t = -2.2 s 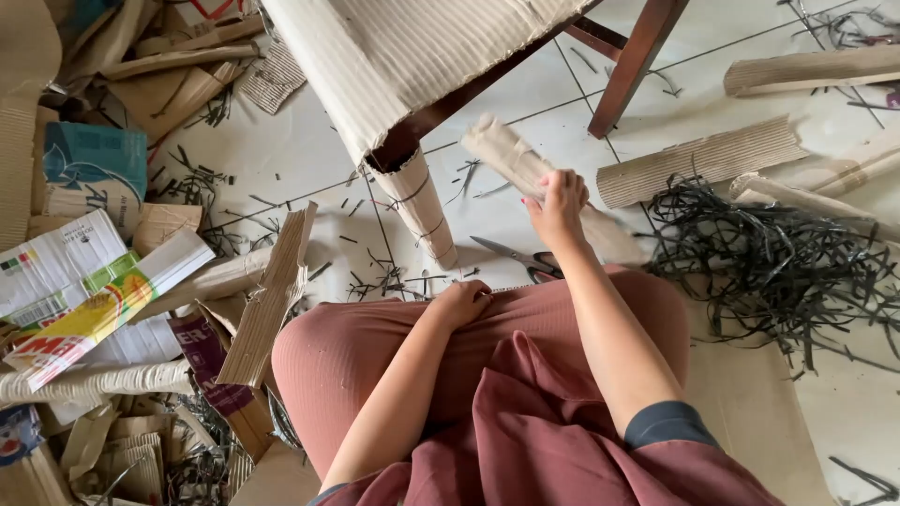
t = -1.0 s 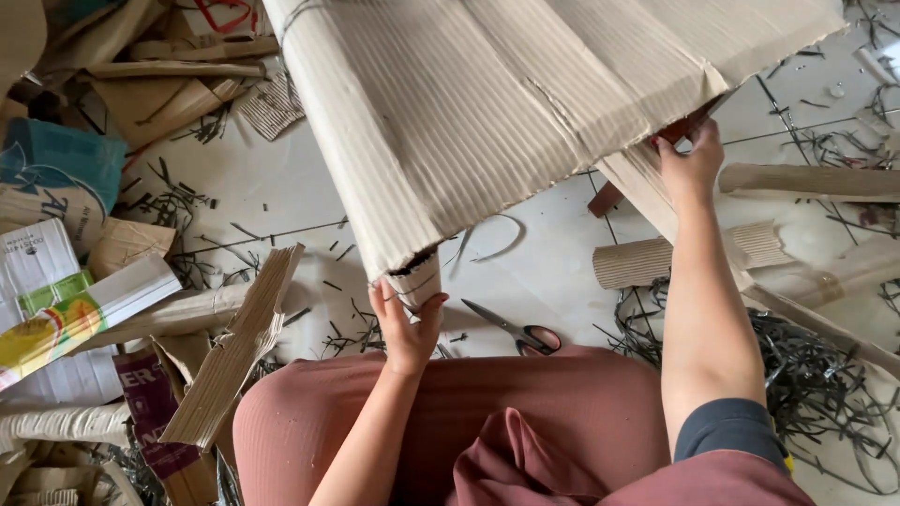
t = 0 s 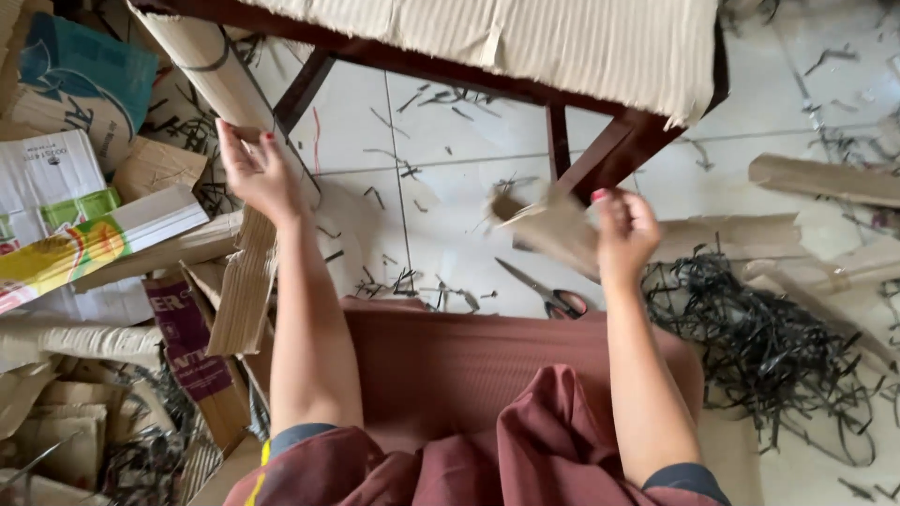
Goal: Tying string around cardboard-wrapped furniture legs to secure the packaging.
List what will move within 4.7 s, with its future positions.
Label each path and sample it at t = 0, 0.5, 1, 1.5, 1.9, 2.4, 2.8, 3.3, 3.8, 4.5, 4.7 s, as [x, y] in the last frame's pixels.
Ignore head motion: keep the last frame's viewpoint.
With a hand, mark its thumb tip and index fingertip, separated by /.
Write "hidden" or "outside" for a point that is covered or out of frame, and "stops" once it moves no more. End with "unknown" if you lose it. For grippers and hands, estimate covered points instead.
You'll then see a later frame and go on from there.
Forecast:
wooden chair wrapped in cardboard: [464, 56] [513, 63] stops
curled corrugated cardboard sleeve: [562, 232] [641, 209] [617, 180] [604, 155] [627, 183] stops
tangled bundle of black string: [752, 337] [752, 337] [752, 337] [752, 337] [752, 337] [752, 337] [752, 337] [752, 337] [752, 337] [752, 337] [803, 349]
left hand: [267, 128]/[213, 118] [557, 265]/[541, 200] [555, 214]/[534, 186] [550, 209]/[524, 164] [525, 213]/[498, 190] [564, 299]/[550, 294] [616, 346]/[595, 342] [601, 342]/[575, 347] [601, 348]/[592, 332] [594, 343]/[586, 333] [593, 344]/[585, 334]
right hand: [599, 196]/[608, 194] [625, 189]/[621, 197] [659, 187]/[657, 177] [621, 186]/[633, 174] [655, 209]/[638, 208] [733, 266]/[726, 263] [665, 266]/[663, 264] [694, 299]/[698, 297] [756, 271]/[764, 232] [665, 279]/[668, 286] [665, 261]/[678, 265]

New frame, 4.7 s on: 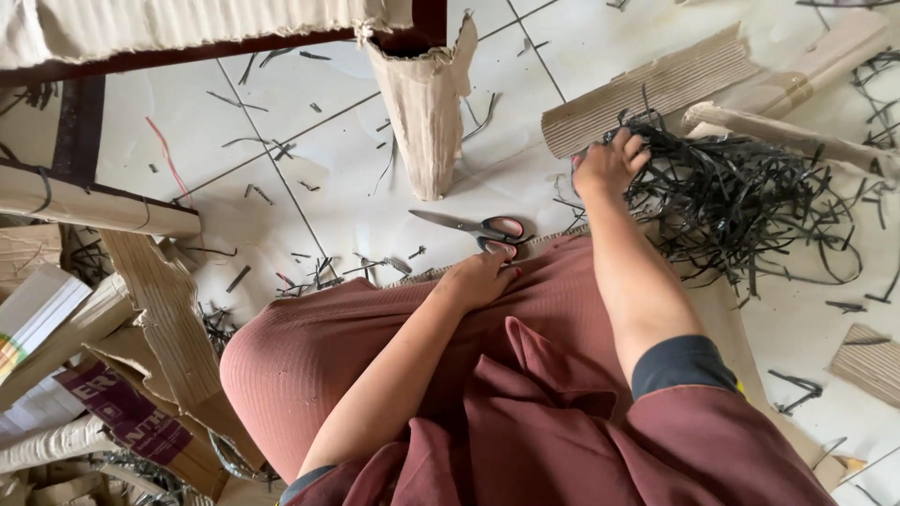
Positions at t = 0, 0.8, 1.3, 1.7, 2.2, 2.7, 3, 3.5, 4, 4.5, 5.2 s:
black-handled scissors: [481, 229] [481, 229] [471, 226] [464, 232] [601, 267] [594, 222] [596, 223] [574, 232] [595, 199] [536, 203] [489, 244]
short black plastic string: hidden [467, 209] [422, 172] [428, 173] [430, 164] [423, 161] [420, 158] [413, 168] [425, 180] [453, 203] [460, 204]
tangled bundle of black string: [731, 197] [686, 201] [686, 201] [686, 201] [686, 201] [686, 201] [686, 201] [686, 201] [718, 200] [715, 192] [715, 192]
left hand: [513, 271]/[508, 262] [487, 228]/[484, 229] [416, 175]/[423, 172] [422, 175]/[428, 167] [424, 168]/[433, 160] [406, 161]/[415, 149] [398, 160]/[405, 149] [393, 169]/[401, 161] [411, 181]/[420, 177] [452, 196]/[449, 191] [449, 205]/[455, 200]
right hand: [580, 155]/[596, 154] [463, 213]/[463, 211] [496, 231]/[502, 229] [481, 246]/[492, 235] [630, 275]/[602, 298] [630, 202]/[580, 259] [627, 207]/[587, 252] [568, 204]/[574, 249] [605, 167]/[597, 192] [547, 221]/[562, 211] [471, 189]/[470, 189]

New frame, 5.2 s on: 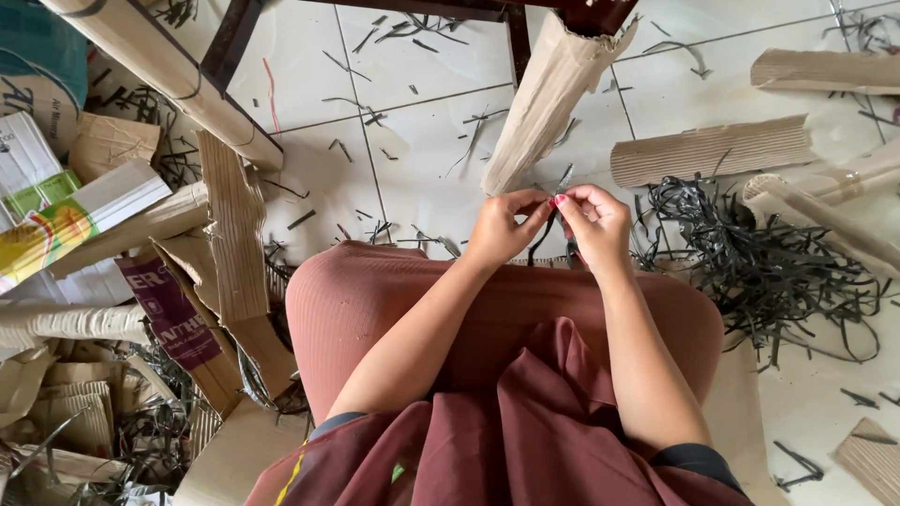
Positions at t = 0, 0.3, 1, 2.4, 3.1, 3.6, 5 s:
short black plastic string: [551, 208] [562, 209] [558, 214] [559, 219] [561, 216] [562, 214] [492, 180]
left hand: [548, 204]/[552, 201] [551, 208]/[553, 208] [550, 201]/[554, 202] [557, 211]/[556, 207] [557, 212]/[556, 208] [558, 205]/[556, 202] [498, 156]/[512, 167]
right hand: [563, 198]/[561, 198] [572, 206]/[566, 208] [569, 211]/[564, 214] [567, 206]/[566, 206] [571, 210]/[566, 204] [580, 207]/[572, 205] [589, 196]/[584, 214]

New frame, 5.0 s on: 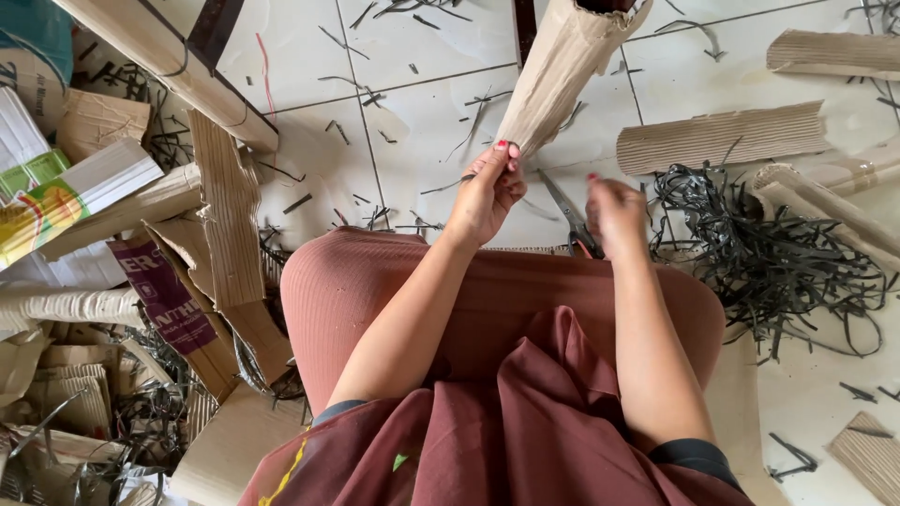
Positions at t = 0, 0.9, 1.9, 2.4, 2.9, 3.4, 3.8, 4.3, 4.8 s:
short black plastic string: [495, 166] [556, 176] [663, 61] [684, 111] [652, 78] [540, 58] [532, 84] [571, 87] [582, 82]
left hand: [502, 141]/[516, 153] [540, 151]/[550, 179] [487, 157]/[488, 142] [481, 124]/[480, 97] [533, 35]/outside [458, 69]/[467, 46] [475, 118]/[492, 105] [555, 107]/[560, 121] [571, 77]/[572, 88]
right hand: [594, 182]/[589, 200] [584, 162]/[577, 155] [690, 67]/[688, 59] [717, 46]/[705, 58] [649, 51]/[650, 69] [644, 67]/[645, 56] [596, 93]/[632, 69] [587, 70]/[618, 80] [582, 77]/[600, 72]

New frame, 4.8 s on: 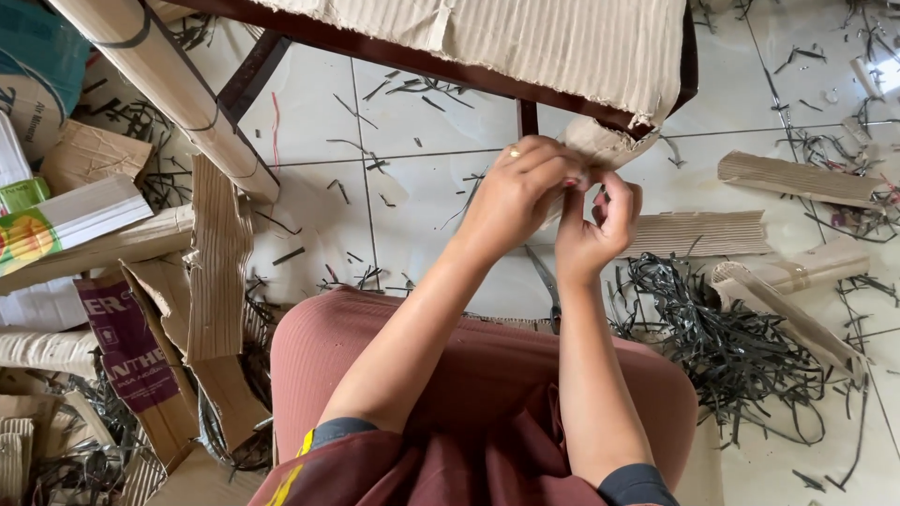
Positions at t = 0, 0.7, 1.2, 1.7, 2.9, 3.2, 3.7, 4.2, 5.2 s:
short black plastic string: [582, 176] [587, 185] [578, 180] [575, 192] [559, 174] [561, 169] [577, 180] [579, 186] [577, 176]
left hand: [577, 172]/[578, 181] [580, 185]/[566, 170] [567, 190]/[566, 135] [566, 195]/[562, 183] [536, 172]/[550, 179] [531, 151]/[543, 166] [553, 180]/[563, 193] [568, 171]/[578, 181] [578, 175]/[577, 159]
right hand: [578, 170]/[595, 169] [578, 194]/[580, 197] [576, 170]/[593, 179] [587, 179]/[585, 189] [584, 191]/[580, 209] [595, 182]/[599, 199] [582, 191]/[586, 198] [578, 204]/[588, 212] [576, 182]/[581, 182]

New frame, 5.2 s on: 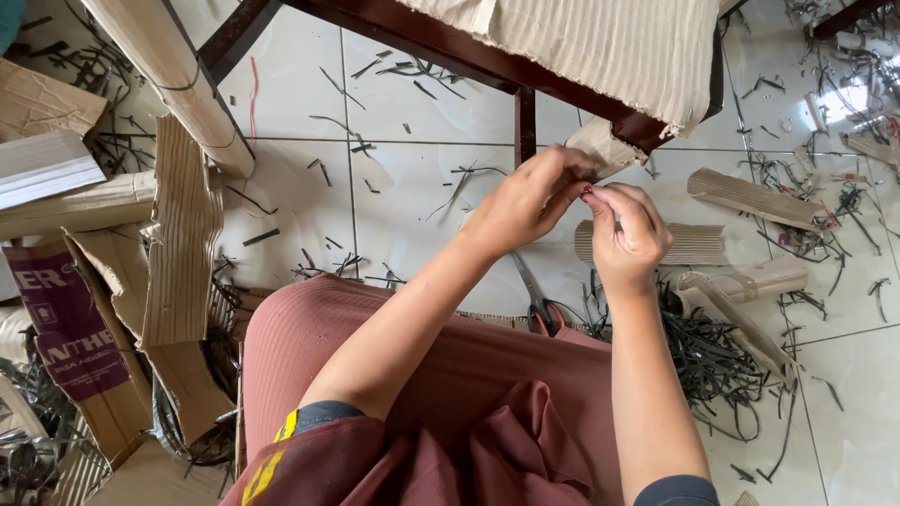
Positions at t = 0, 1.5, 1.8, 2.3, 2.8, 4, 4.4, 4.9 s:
black-handled scissors: [537, 302] [537, 302] [537, 302] [537, 302] [537, 302] [521, 276] [564, 305] [585, 275]
short black plastic string: [588, 183] [574, 173] [570, 173] [571, 171] [569, 175] [567, 186] [565, 186] [558, 185]
left hand: [589, 182]/[593, 166] [572, 184]/[534, 155] [562, 183]/[534, 177] [535, 165]/[506, 175] [565, 198]/[559, 189] [573, 203]/[571, 207] [561, 203]/[564, 211] [541, 207]/[545, 209]
right hand: [585, 188]/[590, 189] [581, 193]/[580, 189] [584, 183]/[581, 193] [615, 168]/[631, 199] [565, 209]/[583, 230] [520, 290]/[540, 290] [550, 300]/[554, 298] [615, 346]/[570, 302]

